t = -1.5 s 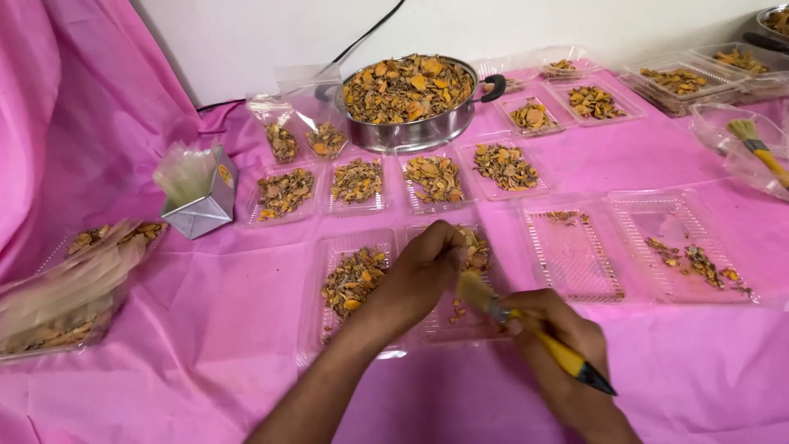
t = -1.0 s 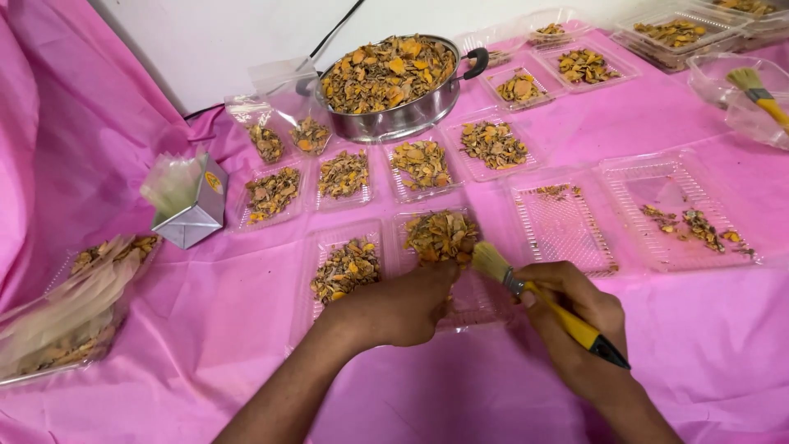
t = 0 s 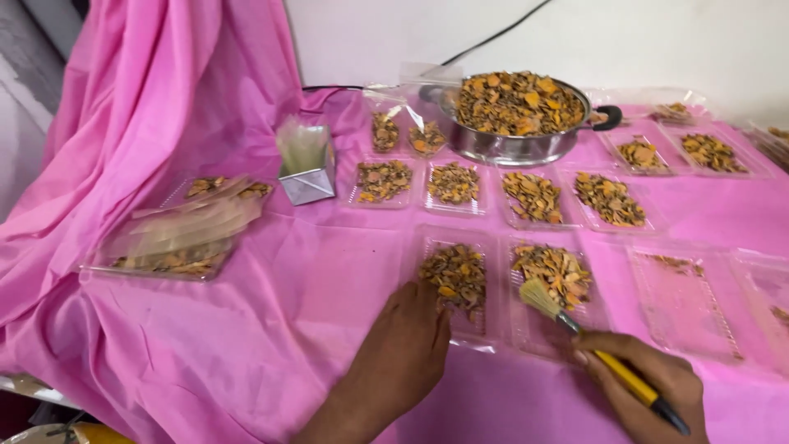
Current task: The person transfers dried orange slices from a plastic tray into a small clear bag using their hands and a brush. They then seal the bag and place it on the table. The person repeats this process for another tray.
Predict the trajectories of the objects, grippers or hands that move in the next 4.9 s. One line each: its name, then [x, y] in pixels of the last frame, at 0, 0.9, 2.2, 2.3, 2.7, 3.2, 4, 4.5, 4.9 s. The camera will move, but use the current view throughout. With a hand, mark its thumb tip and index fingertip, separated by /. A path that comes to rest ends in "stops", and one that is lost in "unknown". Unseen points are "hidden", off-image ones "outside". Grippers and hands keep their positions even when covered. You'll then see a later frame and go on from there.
yellow-handled paintbrush: [602, 354] [651, 389] [734, 338] [728, 339] [753, 347] stops
small clear zip bag: hidden [307, 160] [532, 283] [533, 294] [606, 302] [635, 291] [596, 300] [577, 307] [599, 309]
left hand: [449, 311]/[443, 307] [302, 163]/[284, 162] [502, 312]/[500, 334] [501, 326]/[493, 352] [577, 319]/[585, 332] [621, 290]/[580, 322] [648, 345]/[632, 362] [624, 349]/[598, 365] [606, 342]/[582, 365]
right hand: [586, 362]/[579, 345] [686, 410]/[665, 403] [761, 372]/[751, 347] [759, 375]/[742, 347] [641, 302]/[636, 268] [624, 356]/[645, 303] [631, 360]/[631, 331] [642, 348]/[637, 335] [662, 355]/[638, 359]

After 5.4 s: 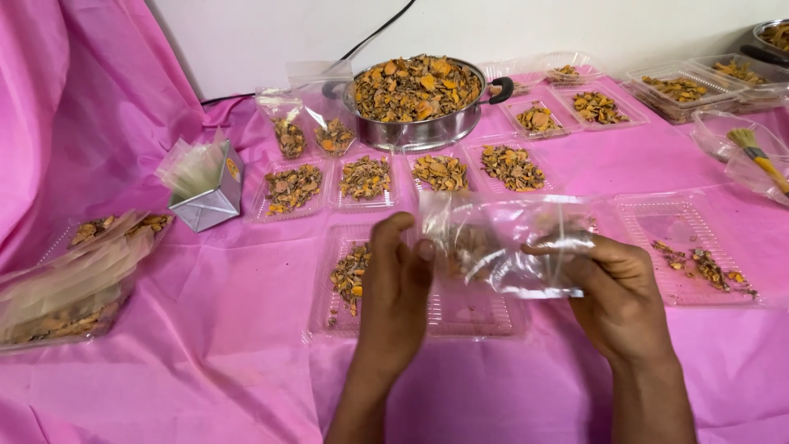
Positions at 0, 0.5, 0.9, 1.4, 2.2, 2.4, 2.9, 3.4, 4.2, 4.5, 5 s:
small clear zip bag: [503, 244] [483, 283] [478, 299] [466, 301] [456, 281] [447, 287] [457, 265] [429, 222] [413, 231] stops
left hand: [432, 248]/[438, 234] [436, 283]/[413, 303] [401, 305]/[443, 303] [427, 329]/[449, 312] [381, 273]/[395, 292] [378, 269]/[398, 269] [470, 331]/[449, 224] [450, 255]/[429, 240] [430, 263]/[404, 216] [431, 267]/[401, 212] [426, 269]/[400, 210]
right hand: [556, 264]/[538, 246] [534, 278]/[520, 247] [521, 278]/[503, 250] [507, 288]/[488, 258] [516, 289]/[500, 264] [496, 303]/[460, 288] [488, 271]/[451, 259] [492, 225]/[460, 213] [469, 265]/[458, 230] [464, 272]/[453, 232] [469, 265]/[454, 229]

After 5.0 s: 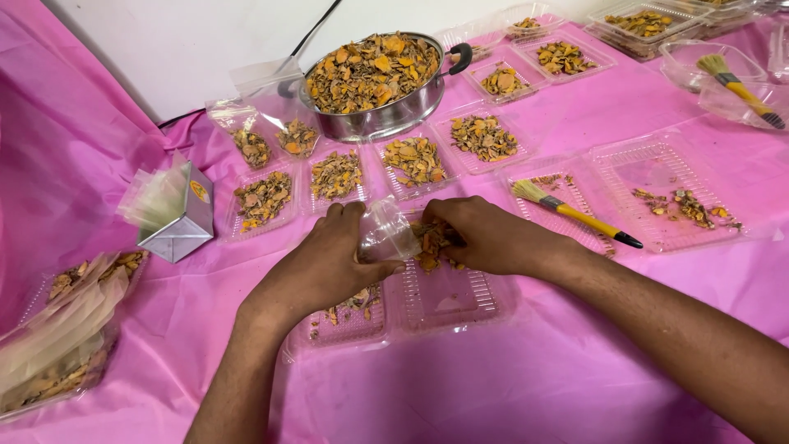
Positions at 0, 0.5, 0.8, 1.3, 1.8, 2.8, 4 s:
small clear zip bag: [385, 234] [382, 232] [378, 233] [376, 234] [374, 239] [398, 231] [411, 229]
portion of dried orange slices: [432, 244] [434, 244] [429, 243] [435, 246] [443, 243] [459, 233] [455, 223]
left hand: [399, 272]/[365, 214] [396, 269]/[361, 211] [391, 269]/[355, 210] [390, 270]/[355, 214] [394, 269]/[355, 207] [419, 266]/[376, 227] [435, 263]/[395, 221]
right hand: [446, 256]/[426, 221] [441, 252]/[424, 218] [436, 259]/[423, 226] [436, 249]/[429, 236] [440, 234]/[432, 230] [434, 222]/[413, 217] [424, 225]/[422, 198]

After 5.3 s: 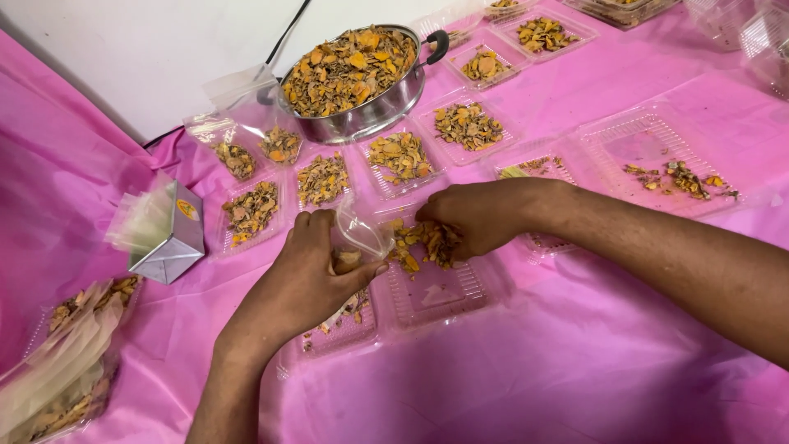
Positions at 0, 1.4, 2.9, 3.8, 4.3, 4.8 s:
small clear zip bag: [357, 241] [361, 234] [341, 225] [320, 223] [326, 227] [325, 234]
portion of dried orange slices: [425, 243] [419, 243] [341, 215] [416, 243] [418, 245] [407, 253]
left hand: [383, 274]/[341, 226] [389, 262]/[336, 221] [376, 239]/[314, 204] [351, 236]/[318, 219] [357, 241]/[324, 220] [357, 250]/[313, 227]
right hand: [457, 260]/[427, 235] [419, 222]/[401, 223] [333, 197]/[338, 201] [459, 246]/[444, 245] [456, 232]/[456, 241] [419, 283]/[379, 228]

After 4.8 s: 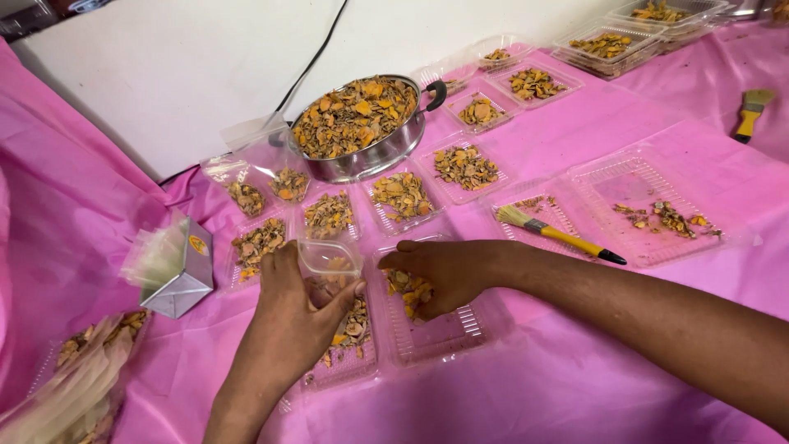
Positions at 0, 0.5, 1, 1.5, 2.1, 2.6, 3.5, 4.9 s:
small clear zip bag: [330, 271] [347, 284] [359, 287] [371, 283] [373, 282] [317, 284] [316, 294] [365, 326]
portion of dried orange slices: [408, 289] [405, 284] [402, 283] [394, 250] [375, 277] [318, 284] [315, 304] [372, 328]
left hand: [361, 287]/[319, 265] [369, 299]/[333, 296] [380, 298]/[347, 286] [390, 301]/[356, 293] [394, 291]/[360, 283] [340, 288]/[307, 263] [347, 304]/[306, 273] [401, 344]/[367, 306]
right hand: [420, 318]/[382, 265] [413, 306]/[389, 263] [422, 280]/[422, 292] [401, 261]/[388, 249] [373, 256]/[394, 264] [400, 237]/[392, 243] [388, 270]/[338, 266] [431, 264]/[431, 272]

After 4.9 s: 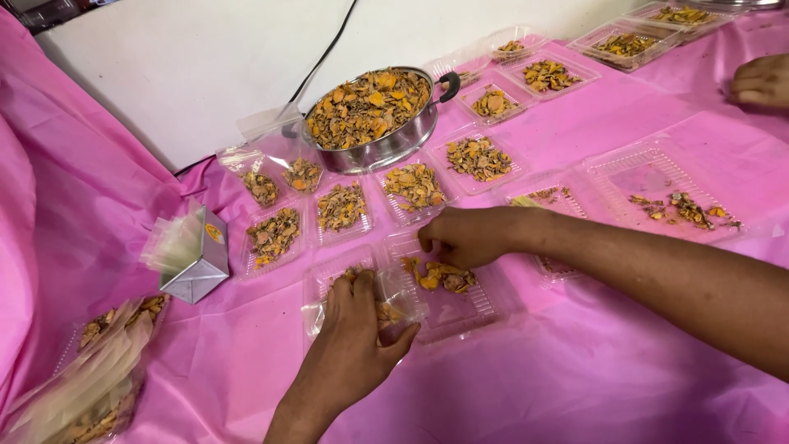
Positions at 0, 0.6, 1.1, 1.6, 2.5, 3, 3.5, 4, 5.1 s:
small clear zip bag: [380, 311] [382, 309] [382, 309] [381, 309] [388, 307] [391, 304] [389, 296] [395, 283] [371, 291]
portion of dried orange slices: [386, 313] [387, 311] [387, 313] [385, 314] [385, 311] [386, 311] [385, 303] [394, 289] [374, 292]
left hand: [415, 329]/[382, 292] [415, 328]/[383, 299] [415, 329]/[381, 301] [413, 328]/[381, 301] [414, 330]/[377, 272] [416, 327]/[377, 272] [413, 314]/[380, 299] [423, 292]/[388, 273] [394, 315]/[358, 290]
right hand: [444, 253]/[444, 260] [463, 262]/[461, 264] [475, 265]/[484, 267] [452, 268]/[448, 275] [452, 282]/[402, 255] [447, 278]/[409, 259] [445, 275]/[424, 282] [402, 262]/[391, 259] [428, 292]/[416, 290]

